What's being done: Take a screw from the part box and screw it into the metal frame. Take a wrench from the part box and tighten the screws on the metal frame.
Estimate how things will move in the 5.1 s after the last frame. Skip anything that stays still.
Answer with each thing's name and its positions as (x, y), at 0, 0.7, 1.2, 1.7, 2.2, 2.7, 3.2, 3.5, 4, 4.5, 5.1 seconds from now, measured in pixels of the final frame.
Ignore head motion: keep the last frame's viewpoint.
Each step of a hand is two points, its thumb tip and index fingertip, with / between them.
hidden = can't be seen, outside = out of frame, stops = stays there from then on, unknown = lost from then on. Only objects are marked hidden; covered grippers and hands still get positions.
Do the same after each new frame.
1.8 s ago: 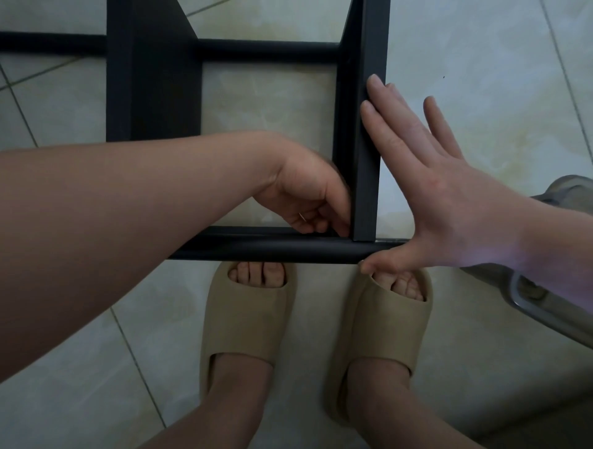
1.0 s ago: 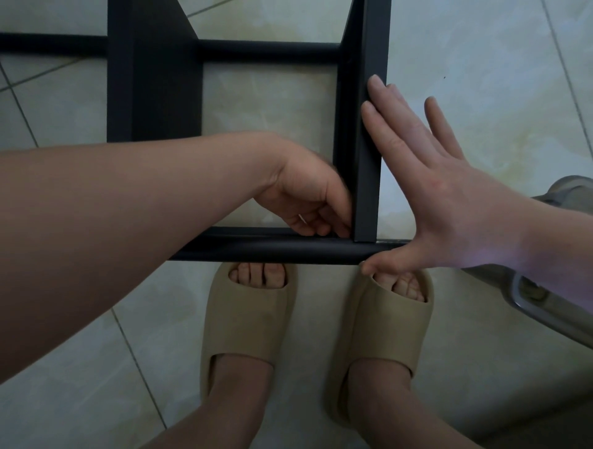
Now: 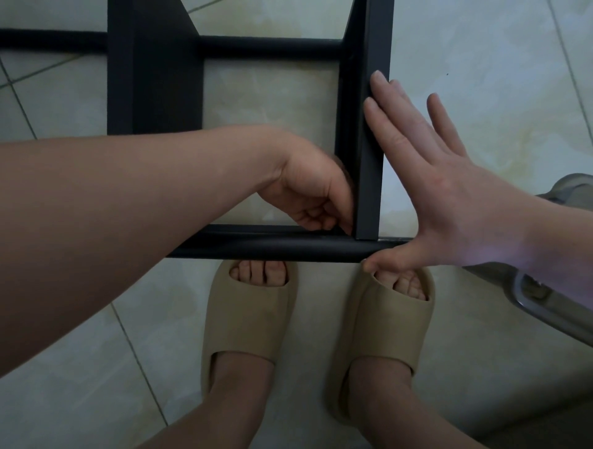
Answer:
black metal shelf frame: (192, 99) (122, 106) outside outside outside (155, 76) (155, 76) (155, 76) (155, 76) (155, 76) (151, 209)
silver screw: hidden hidden hidden hidden hidden (536, 274) (536, 274) hidden hidden hidden outside
left hand: (345, 229)/(355, 229) (256, 288)/(250, 270) (253, 133)/(213, 75) outside outside unknown
right hand: (356, 262)/(366, 103) (358, 267)/(369, 103) (445, 250)/outside (353, 21)/outside outside outside outside (534, 285)/(526, 259) outside unknown

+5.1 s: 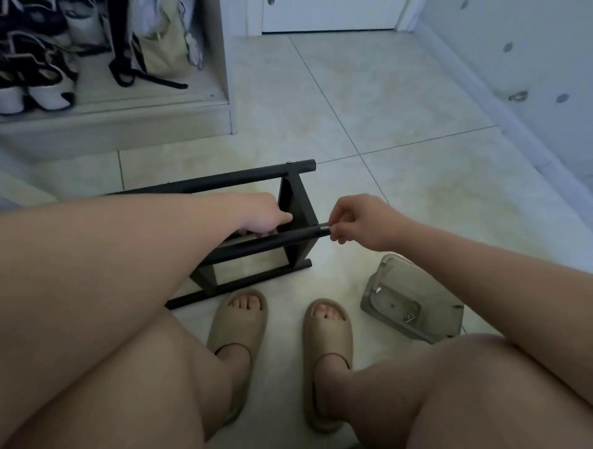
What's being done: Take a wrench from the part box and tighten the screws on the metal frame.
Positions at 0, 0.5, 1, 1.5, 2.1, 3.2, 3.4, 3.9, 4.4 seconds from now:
black metal shelf frame: (213, 252) (223, 252) (223, 251) (220, 254) (220, 253) (269, 207) stops
left hand: (289, 215)/(274, 233) (311, 216)/(310, 231) (308, 218)/(312, 228) (310, 218)/(311, 233) (310, 218)/(308, 234) (383, 284)/(375, 262) (379, 288)/(374, 273) (379, 289)/(376, 275) (380, 286)/(365, 278)
right hand: (338, 230)/(333, 230) (327, 230)/(331, 229) (336, 240)/(336, 237) (323, 239)/(326, 238) (315, 235)/(332, 231) (419, 307)/(403, 283) (414, 316)/(404, 308) (410, 321)/(406, 316) (406, 302)/(404, 299)

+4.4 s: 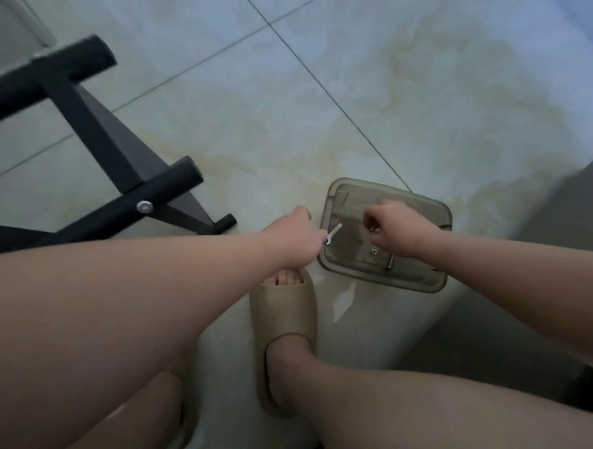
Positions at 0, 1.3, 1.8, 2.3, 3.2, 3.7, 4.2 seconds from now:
black metal shelf frame: (88, 162) outside outside outside outside outside outside
small metal nut: (375, 230) hidden hidden hidden hidden outside (129, 390)
left hand: (325, 229)/(306, 219) outside outside/(25, 367) outside outside outside (126, 376)/(132, 388)
right hand: (371, 232)/(368, 228) (125, 196)/(143, 126) (150, 292)/(177, 271) outside outside/(184, 348) outside/(190, 318) outside/(188, 301)

